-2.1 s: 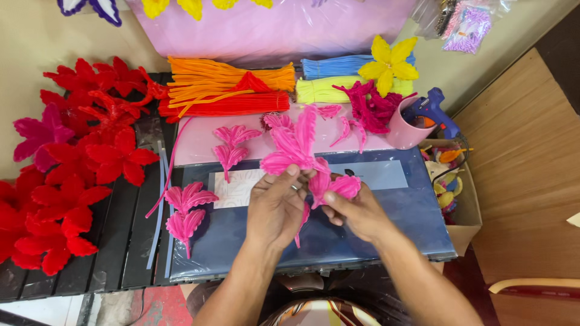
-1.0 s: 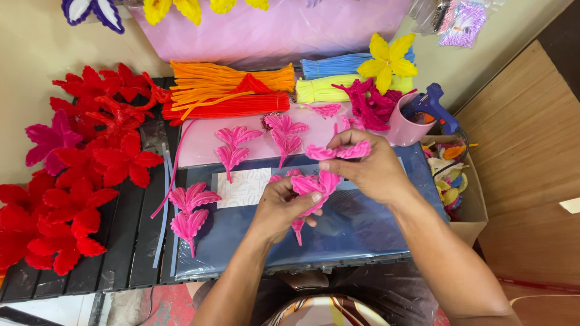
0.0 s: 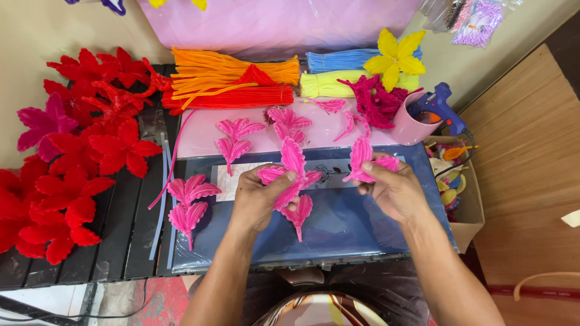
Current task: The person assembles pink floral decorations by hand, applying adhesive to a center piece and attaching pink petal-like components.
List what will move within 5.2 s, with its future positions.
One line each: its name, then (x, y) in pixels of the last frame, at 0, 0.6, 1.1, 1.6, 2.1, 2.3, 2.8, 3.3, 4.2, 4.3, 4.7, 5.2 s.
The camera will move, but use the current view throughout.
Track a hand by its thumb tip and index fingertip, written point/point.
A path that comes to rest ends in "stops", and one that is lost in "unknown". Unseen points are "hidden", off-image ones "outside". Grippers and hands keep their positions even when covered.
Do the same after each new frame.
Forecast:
pink three-petal flower piece: (289, 173) (290, 170) (301, 172) stops
pink two-petal flower piece: (368, 165) (355, 172) (342, 172) stops
left hand: (295, 176)/(290, 178) (301, 173)/(292, 179) (310, 174)/(305, 178) (312, 176)/(304, 181) (312, 176)/(305, 182) (311, 176)/(305, 181) (312, 175)/(305, 180) (312, 176)/(305, 183) stops
right hand: (363, 168)/(364, 161) (355, 175)/(355, 166) (343, 174)/(341, 171) (341, 175)/(337, 170) (342, 173)/(336, 167) (339, 173)/(334, 167) (338, 173)/(332, 168) (337, 173)/(333, 167) (338, 174)/(335, 169) (338, 174)/(335, 170) (339, 173)/(335, 170) (330, 177)/(332, 174)

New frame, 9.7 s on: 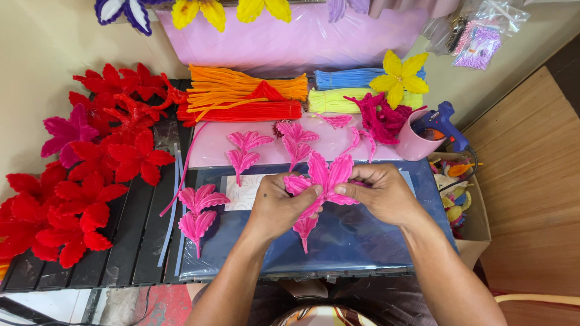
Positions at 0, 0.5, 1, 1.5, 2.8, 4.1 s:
left hand: (319, 189)/(312, 198) (319, 189)/(312, 198) (318, 189)/(311, 197) (319, 188)/(310, 198) (321, 194)/(323, 178) (324, 191)/(325, 176)

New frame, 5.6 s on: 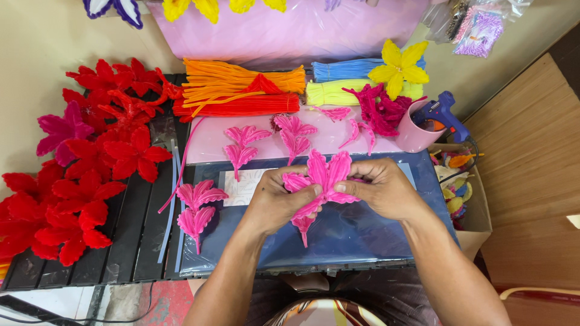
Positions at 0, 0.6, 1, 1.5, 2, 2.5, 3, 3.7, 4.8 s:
pink three-petal flower piece: (309, 182) (309, 182) (307, 182) (310, 183) (318, 174) (286, 163) (186, 134) (197, 128) (197, 128)
pink two-petal flower piece: (341, 180) (339, 180) (338, 181) (339, 182) (349, 180) (313, 176) (205, 134) (215, 127) (215, 127)
long translucent glue stick: (172, 205) (172, 205) (172, 205) (172, 205) (172, 205) (172, 205) (172, 205) (172, 205) (132, 181)
left hand: (320, 189)/(324, 176) (319, 187)/(323, 173) (318, 188)/(322, 173) (319, 189)/(322, 175) (288, 186)/(296, 178) (292, 189)/(296, 187) (204, 152)/(203, 163) (177, 165)/(156, 168) (135, 188)/(121, 185)
right hand: (331, 186)/(330, 183) (328, 188)/(327, 185) (327, 189)/(326, 186) (328, 190)/(328, 187) (347, 177)/(345, 182) (345, 175)/(332, 179) (387, 193)/(409, 168) (409, 197)/(422, 184) (459, 124)/(468, 117)

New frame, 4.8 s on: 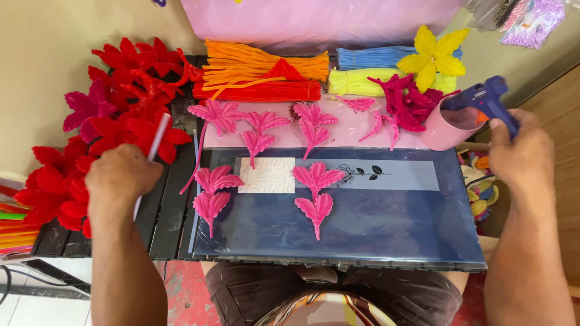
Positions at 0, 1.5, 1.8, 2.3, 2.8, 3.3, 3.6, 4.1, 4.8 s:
pink three-petal flower piece: (266, 121) (266, 121) (266, 121) (271, 119) (283, 125) (373, 166) (372, 184) (322, 156) (323, 158)
blue hot glue gun: (485, 101) (419, 136) (397, 154) (435, 152) (437, 149) (440, 137) (421, 146) (409, 192) (405, 185)
long translucent glue stick: (150, 163) (397, 231) (460, 241) (523, 213) (520, 221) (506, 203) (515, 187) (528, 235) (504, 227)
left hand: (153, 169)/(140, 165) (403, 245)/(410, 220) (441, 266)/(446, 261) (275, 132)/(252, 119) (287, 144)/(279, 152) (363, 210)/(350, 177) (372, 205)/(371, 193) (324, 163)/(325, 162) (327, 167)/(328, 166)
right hand: (496, 123)/(508, 115) (423, 169)/(438, 135) (392, 172)/(398, 148) (414, 175)/(409, 156) (403, 172)/(410, 151) (395, 167)/(402, 160) (383, 189)/(393, 169) (415, 207)/(389, 205) (405, 197)/(389, 202)

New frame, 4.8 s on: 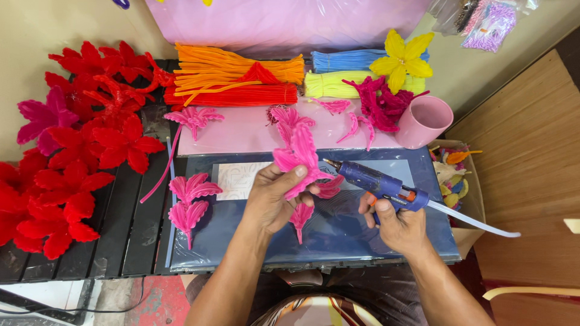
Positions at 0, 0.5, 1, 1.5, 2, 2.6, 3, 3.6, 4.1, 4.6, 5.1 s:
pink three-petal flower piece: (300, 162) (426, 274) (396, 250) (291, 162) (297, 164) (295, 164) (293, 163) (289, 163) (287, 162) (259, 155) (434, 293)
blue hot glue gun: (381, 186) (356, 180) (359, 177) (377, 191) (376, 189) (376, 192) (374, 192) (372, 194) (370, 194) (364, 193) (355, 166)
long translucent glue stick: (473, 222) (397, 233) (436, 284) (485, 253) (479, 242) (478, 244) (478, 245) (478, 247) (478, 247) (483, 263) (392, 234)
left hand: (304, 171)/(305, 170) (415, 298)/(423, 295) (393, 270)/(407, 267) (294, 169)/(297, 172) (300, 172)/(305, 174) (300, 171)/(303, 172) (297, 169)/(301, 173) (294, 167)/(297, 171) (292, 167)/(294, 172) (261, 163)/(265, 168) (428, 316)/(439, 302)
right hand: (381, 197)/(367, 203) (345, 198)/(359, 176) (346, 193)/(360, 174) (370, 204)/(360, 210) (373, 205)/(367, 209) (372, 205)/(361, 215) (370, 205)/(359, 217) (368, 204)/(361, 220) (367, 206)/(361, 218) (361, 206)/(370, 209) (344, 179)/(366, 160)

